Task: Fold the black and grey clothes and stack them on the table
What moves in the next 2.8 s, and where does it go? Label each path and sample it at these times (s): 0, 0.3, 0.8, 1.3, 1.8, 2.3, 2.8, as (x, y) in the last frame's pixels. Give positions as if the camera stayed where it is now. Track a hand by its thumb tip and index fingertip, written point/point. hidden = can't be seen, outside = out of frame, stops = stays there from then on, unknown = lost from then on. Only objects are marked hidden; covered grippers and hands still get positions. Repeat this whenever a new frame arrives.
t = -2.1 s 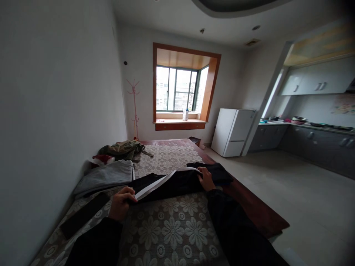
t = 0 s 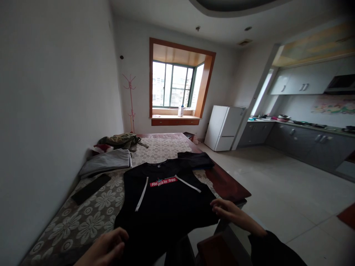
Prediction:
black shirt with red logo and white hem: (165, 205) (165, 203) (165, 200) (163, 198) stops
right hand: (214, 208)/(210, 208) (195, 173)/(193, 171) (187, 164)/(187, 163) (187, 164)/(183, 164) (189, 165)/(184, 158) (188, 166)/(184, 157) (186, 176)/(184, 167)

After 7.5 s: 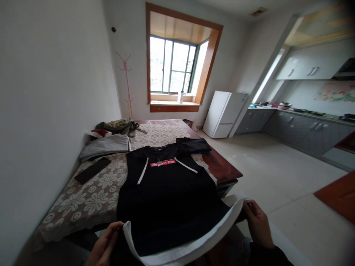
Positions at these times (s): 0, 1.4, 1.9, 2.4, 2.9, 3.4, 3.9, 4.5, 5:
black shirt with red logo and white hem: (168, 198) (167, 189) (167, 179) (163, 171) (161, 172) (161, 172) (160, 170) (156, 170) (157, 169)
left hand: (118, 232)/(121, 228) (103, 224)/(100, 229) (124, 167)/(118, 169) (127, 149)/(124, 150) (128, 151)/(126, 151) (129, 151)/(128, 151) (129, 151)/(131, 151) (129, 152)/(131, 148) (128, 153)/(129, 148)
right hand: (241, 203)/(240, 203) (250, 196)/(246, 194) (212, 153)/(214, 154) (196, 139)/(198, 141) (189, 143)/(189, 144) (189, 142)/(191, 142) (190, 143)/(188, 143) (190, 147)/(185, 142) (191, 152)/(193, 144)

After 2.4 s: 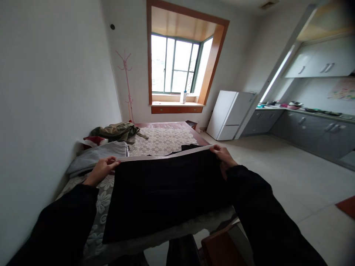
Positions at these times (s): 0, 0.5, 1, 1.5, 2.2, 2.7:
black shirt with red logo and white hem: (168, 194) (165, 190) (165, 189) (164, 188) (159, 187) (160, 187)
left hand: (122, 164)/(119, 164) (125, 163)/(123, 163) (126, 163)/(125, 163) (126, 164)/(129, 162) (126, 165)/(129, 159) (125, 167)/(126, 159)
right hand: (208, 149)/(210, 150) (196, 151)/(197, 152) (197, 150)/(199, 149) (199, 152)/(196, 151) (198, 156)/(192, 149) (200, 163)/(202, 153)

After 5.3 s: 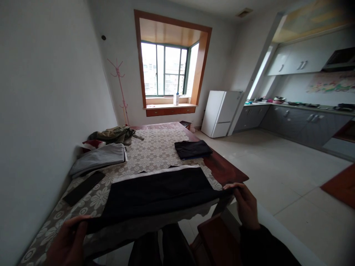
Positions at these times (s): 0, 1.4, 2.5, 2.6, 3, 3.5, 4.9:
black shirt with red logo and white hem: (161, 196) (159, 188) stops
left hand: (88, 213)/(87, 212) (158, 184)/(158, 173) (159, 184)/(158, 173) (159, 184)/(158, 173) (159, 184)/(159, 173) (159, 181)/(159, 171) (132, 186)/(129, 177)
right hand: (234, 190)/(231, 187) (160, 183)/(158, 173) stops

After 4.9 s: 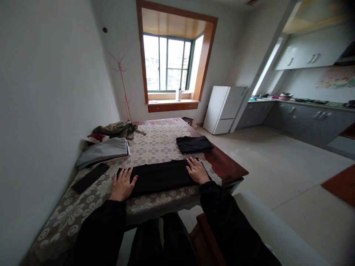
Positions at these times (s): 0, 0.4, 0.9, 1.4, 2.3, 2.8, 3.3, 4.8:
black shirt with red logo and white hem: (161, 177) (161, 177) (161, 177) (161, 177) (161, 177) (147, 182) (166, 173) (169, 180)
left hand: (135, 177)/(132, 168) (134, 177)/(131, 169) (126, 184)/(118, 175) (112, 196)/(111, 185) (128, 192)/(125, 180) (91, 202)/(98, 190) (140, 183)/(150, 175) (175, 224)/(167, 229)
right hand: (187, 167)/(187, 159) (188, 168)/(188, 160) (188, 168)/(191, 158) (189, 169)/(190, 161) (172, 171)/(169, 162) (142, 215)/(140, 192) (171, 159)/(158, 157) (186, 176)/(180, 168)

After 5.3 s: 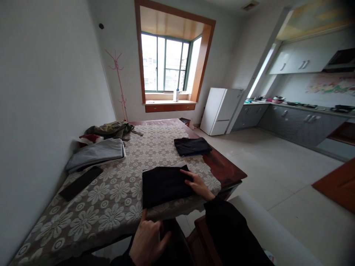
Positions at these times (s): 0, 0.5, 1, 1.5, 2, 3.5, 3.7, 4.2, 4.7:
left hand: (170, 232)/(164, 240) (166, 222)/(159, 239) (164, 228)/(156, 244) (162, 181)/(164, 173) (163, 183)/(162, 171) (156, 205)/(158, 188) (151, 213)/(155, 195) (147, 168)/(149, 167) (149, 171)/(150, 172)
right hand: (186, 181)/(180, 170) (186, 180)/(181, 172) (187, 180)/(180, 171) (188, 180)/(182, 168) (189, 179)/(182, 167) (167, 182)/(165, 171) (167, 182)/(165, 171) (145, 184)/(149, 170) (150, 178)/(149, 169)

